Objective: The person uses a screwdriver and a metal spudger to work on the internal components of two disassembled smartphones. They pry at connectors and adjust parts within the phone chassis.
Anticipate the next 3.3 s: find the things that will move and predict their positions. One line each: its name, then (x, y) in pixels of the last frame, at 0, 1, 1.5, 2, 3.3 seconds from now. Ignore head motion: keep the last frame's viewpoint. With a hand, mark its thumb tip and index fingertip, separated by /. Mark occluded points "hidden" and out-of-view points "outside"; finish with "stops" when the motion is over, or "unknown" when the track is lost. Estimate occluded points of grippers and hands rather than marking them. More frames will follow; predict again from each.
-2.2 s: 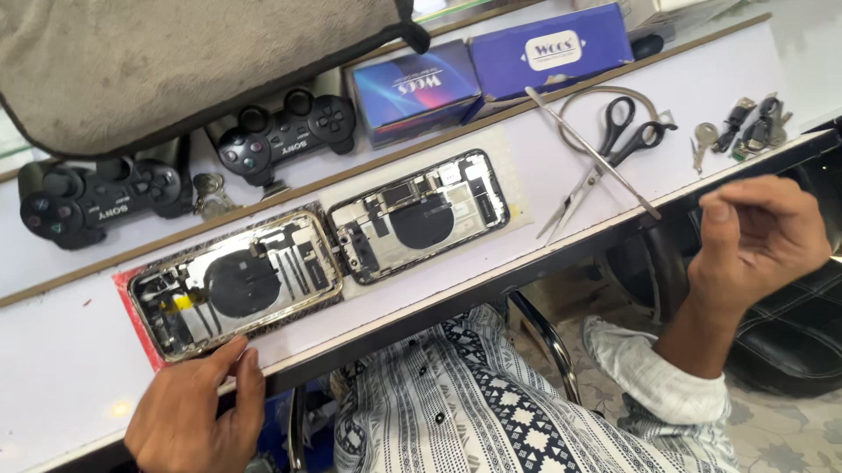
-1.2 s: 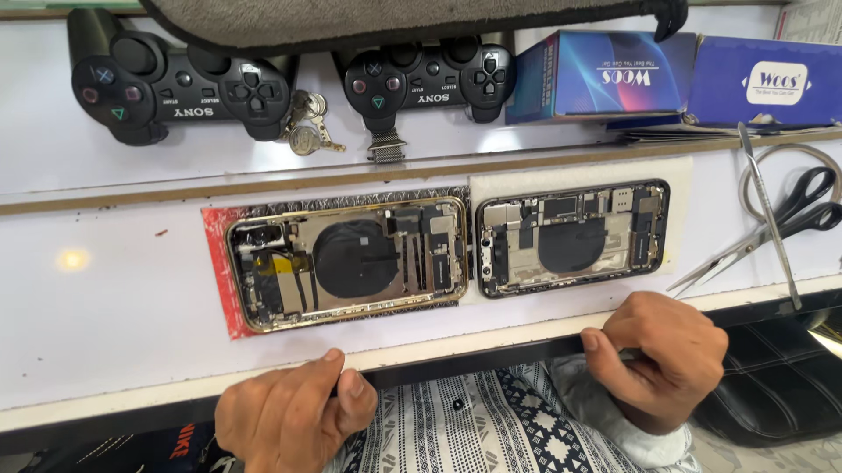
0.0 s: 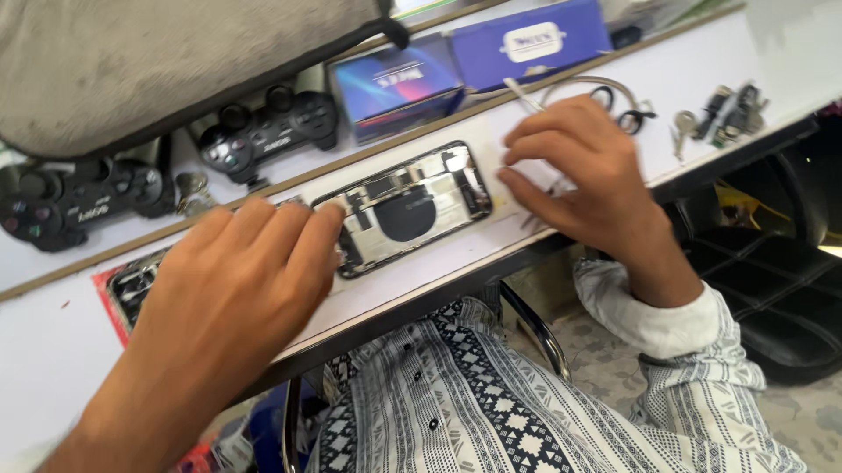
left hand: (323, 257)/(325, 212) (318, 82)/(308, 67) unknown

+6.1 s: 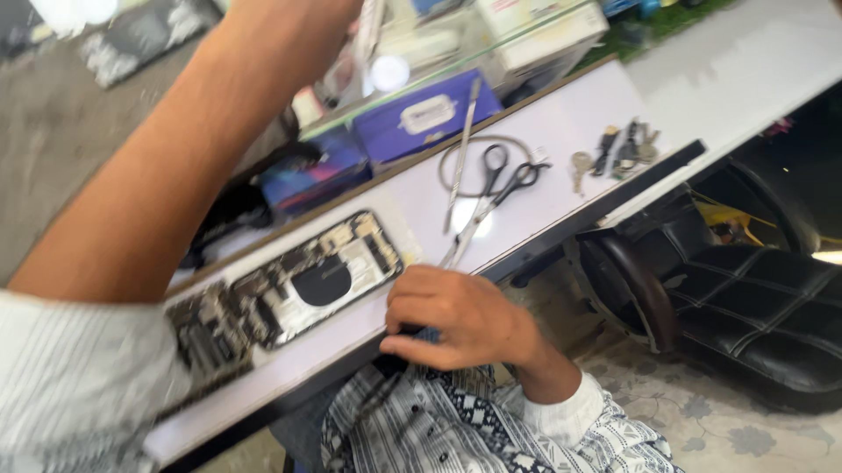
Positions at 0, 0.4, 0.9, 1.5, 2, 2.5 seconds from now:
left hand: (342, 54)/(334, 42) (348, 282)/(361, 247) (368, 384)/(359, 369) (382, 360)/(363, 351) (392, 361)/(359, 359) (394, 371)/(360, 369)
right hand: (386, 352)/(400, 333) (390, 349)/(405, 326) (400, 357)/(426, 334) (395, 364)/(422, 342) (387, 372)/(411, 354) (596, 341)/(599, 327)

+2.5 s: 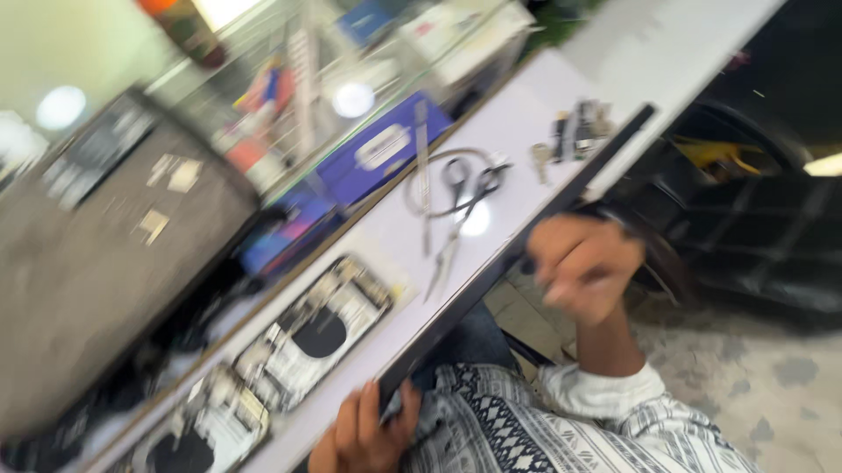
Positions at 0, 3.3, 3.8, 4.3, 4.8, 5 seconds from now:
black and silver screwdriver: hidden outside (509, 343) (439, 471) (400, 453) (400, 416)
left hand: (405, 380)/(371, 388) (467, 277)/(424, 278) (421, 412)/(372, 430) outside outside outside
right hand: (560, 295)/(563, 282) outside (544, 324)/(527, 314) outside/(459, 446) (406, 464)/(425, 429) (395, 424)/(422, 394)

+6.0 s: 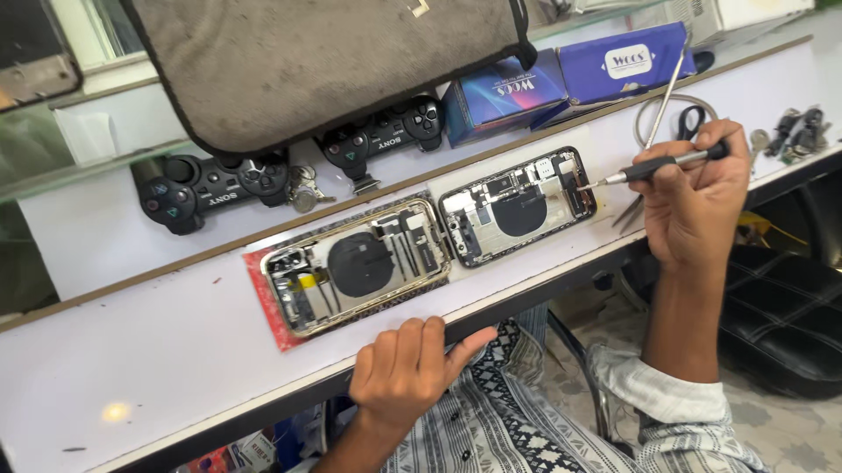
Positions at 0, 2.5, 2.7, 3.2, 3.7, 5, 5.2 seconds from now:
black and silver screwdriver: (654, 167) (650, 173) (646, 173) (636, 170) (634, 172) (567, 154) (549, 155)
right hand: (671, 166)/(702, 152) (642, 170)/(686, 148) (645, 170)/(689, 147) (633, 167)/(681, 148) (632, 167)/(675, 150) (567, 154)/(578, 120) (555, 151)/(560, 125)

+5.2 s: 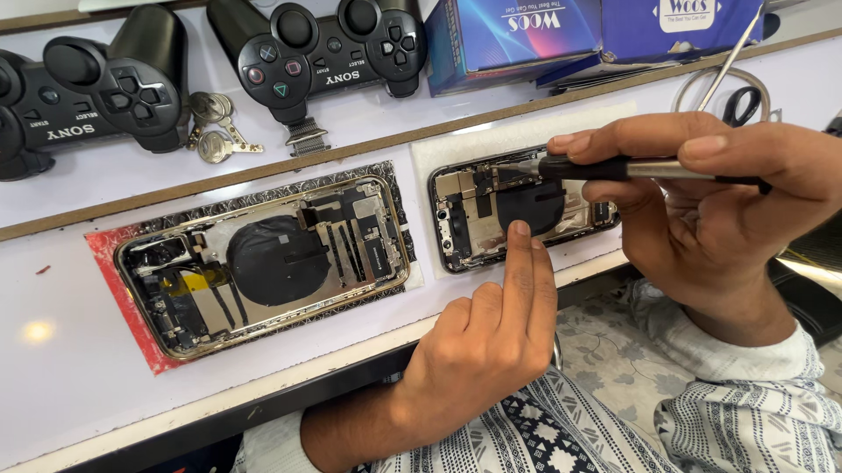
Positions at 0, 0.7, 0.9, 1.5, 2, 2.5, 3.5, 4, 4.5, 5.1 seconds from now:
black and silver screwdriver: (631, 169) (565, 173) (528, 161) (517, 165) (533, 162) (826, 148) (755, 192) (782, 176) stops
metal spudger: (728, 66) (728, 66) (728, 66) (728, 66) (728, 66) (728, 66) (728, 66) (728, 66) outside (775, 95)
left hand: (508, 280)/(521, 241) (506, 277)/(519, 239) (513, 276)/(517, 238) (508, 275)/(518, 236) (509, 271)/(519, 237) (532, 275)/(520, 232) (557, 310)/(531, 248) (558, 312)/(532, 248) (550, 321)/(529, 257) (539, 324)/(527, 251)
right hand: (626, 156)/(687, 131) (582, 210)/(599, 170) (554, 197)/(577, 165) (596, 209)/(545, 158) (585, 196)/(560, 155) (791, 188)/(838, 179) (764, 202)/(758, 180) (749, 120)/(729, 104) outside outside

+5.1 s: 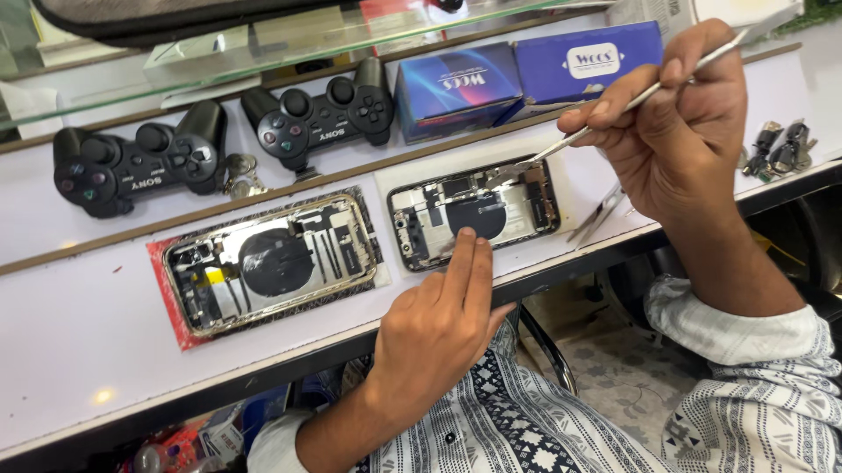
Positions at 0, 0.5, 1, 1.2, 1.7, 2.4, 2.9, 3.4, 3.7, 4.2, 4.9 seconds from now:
metal spudger: (645, 96) (578, 146) (601, 140) (606, 140) (590, 140) (622, 148) (644, 136) (610, 91) (635, 74) (606, 122) (596, 127)
left hand: (502, 309)/(475, 241) (496, 305)/(473, 236) (497, 314)/(473, 235) (486, 310)/(476, 233) (492, 288)/(503, 249) (488, 295)/(500, 251) (516, 310)/(502, 248) (523, 280)/(500, 237) (516, 276)/(499, 239) (511, 263)/(492, 234) (470, 254)/(469, 240)
right hand: (664, 86)/(669, 72) (541, 150)/(548, 140) (577, 157)/(576, 137) (586, 152)/(584, 138) (559, 139)/(567, 132) (598, 138)/(613, 129) (627, 132)/(632, 114) (618, 76)/(614, 59) (648, 60)/(645, 37) (603, 111)/(606, 91) (581, 110)/(590, 96)

